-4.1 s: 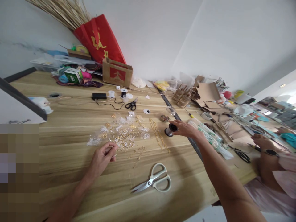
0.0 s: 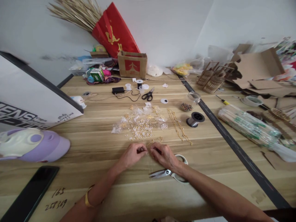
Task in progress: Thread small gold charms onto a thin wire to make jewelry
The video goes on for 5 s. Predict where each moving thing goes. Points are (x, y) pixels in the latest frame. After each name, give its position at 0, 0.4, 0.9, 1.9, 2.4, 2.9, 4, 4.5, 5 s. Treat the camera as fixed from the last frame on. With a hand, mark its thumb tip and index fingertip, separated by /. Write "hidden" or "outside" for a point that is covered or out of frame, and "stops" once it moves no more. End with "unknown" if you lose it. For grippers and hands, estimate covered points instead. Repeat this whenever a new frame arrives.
thin wire strand with small gold charms: (148, 152) (147, 147) (149, 150) (148, 149) (147, 147) (146, 147) (148, 152) (152, 144) (156, 143)
left hand: (147, 153)/(147, 154) (143, 146)/(145, 147) (153, 155)/(155, 151) (147, 150)/(145, 154) (142, 146)/(140, 149) (142, 145)/(139, 148) (147, 152)/(148, 155) (141, 148)/(142, 150) (145, 153)/(143, 156)
right hand: (152, 150)/(151, 154) (151, 152)/(151, 157) (151, 151)/(149, 154) (152, 150)/(149, 147) (151, 150)/(151, 153) (152, 150)/(153, 154) (149, 154)/(148, 155) (157, 141)/(158, 143) (165, 133)/(165, 136)

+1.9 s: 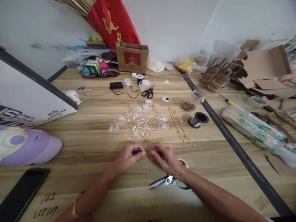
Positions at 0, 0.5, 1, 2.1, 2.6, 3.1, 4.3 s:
thin wire strand with small gold charms: (148, 152) (146, 150) (145, 150) (148, 155) (152, 147) (156, 146) (153, 143)
left hand: (146, 153)/(144, 157) (141, 149)/(139, 152) (141, 147)/(138, 150) (146, 155)/(147, 158) (140, 150)/(141, 152) (144, 156)/(142, 158) (143, 147)/(145, 149)
right hand: (152, 153)/(149, 150) (151, 153)/(151, 157) (151, 154)/(153, 158) (149, 157)/(148, 158) (158, 143)/(158, 145) (167, 135)/(166, 138) (158, 143)/(159, 146)

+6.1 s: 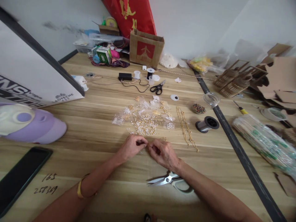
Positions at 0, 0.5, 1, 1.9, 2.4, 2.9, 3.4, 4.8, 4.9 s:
right hand: (151, 148)/(151, 151) (150, 148)/(150, 151) (150, 147)/(150, 150) (149, 148)/(148, 149) stops

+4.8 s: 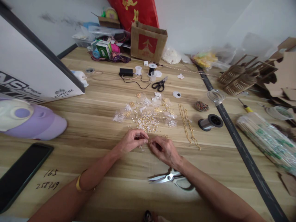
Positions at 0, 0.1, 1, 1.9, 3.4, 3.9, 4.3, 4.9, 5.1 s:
thin wire strand with small gold charms: (148, 143) (148, 143) (148, 142) (149, 141) (159, 138) stops
left hand: (148, 141)/(148, 140) (148, 141)/(148, 140) (149, 140)/(147, 138) (150, 139)/(148, 137) (157, 139)/(156, 140) (158, 139)/(159, 141) (158, 139)/(158, 140) stops
right hand: (151, 145)/(149, 145) (151, 145)/(149, 145) (151, 147)/(149, 143) (152, 145)/(151, 145) (163, 133)/(161, 135) (161, 134)/(158, 136) stops

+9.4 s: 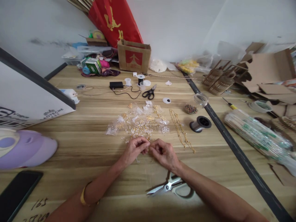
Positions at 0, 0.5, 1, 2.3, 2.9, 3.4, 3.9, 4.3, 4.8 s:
thin wire strand with small gold charms: (150, 146) (149, 148) (147, 151) (142, 150) (142, 149) (141, 143) (143, 142) (146, 145) (145, 146)
left hand: (151, 144)/(148, 147) (150, 147)/(148, 150) (144, 151)/(142, 154) (141, 149)/(141, 153) (141, 148)/(140, 152) (136, 140)/(134, 143) (139, 143)/(141, 142) (146, 145)/(146, 148) (143, 146)/(144, 149)
right hand: (151, 148)/(152, 150) (151, 149)/(147, 143) (152, 148)/(153, 149) (144, 151)/(143, 153) (146, 150)/(144, 153) (151, 142)/(150, 144) (151, 143)/(150, 145) (149, 145)/(147, 146) (147, 148)/(146, 149)

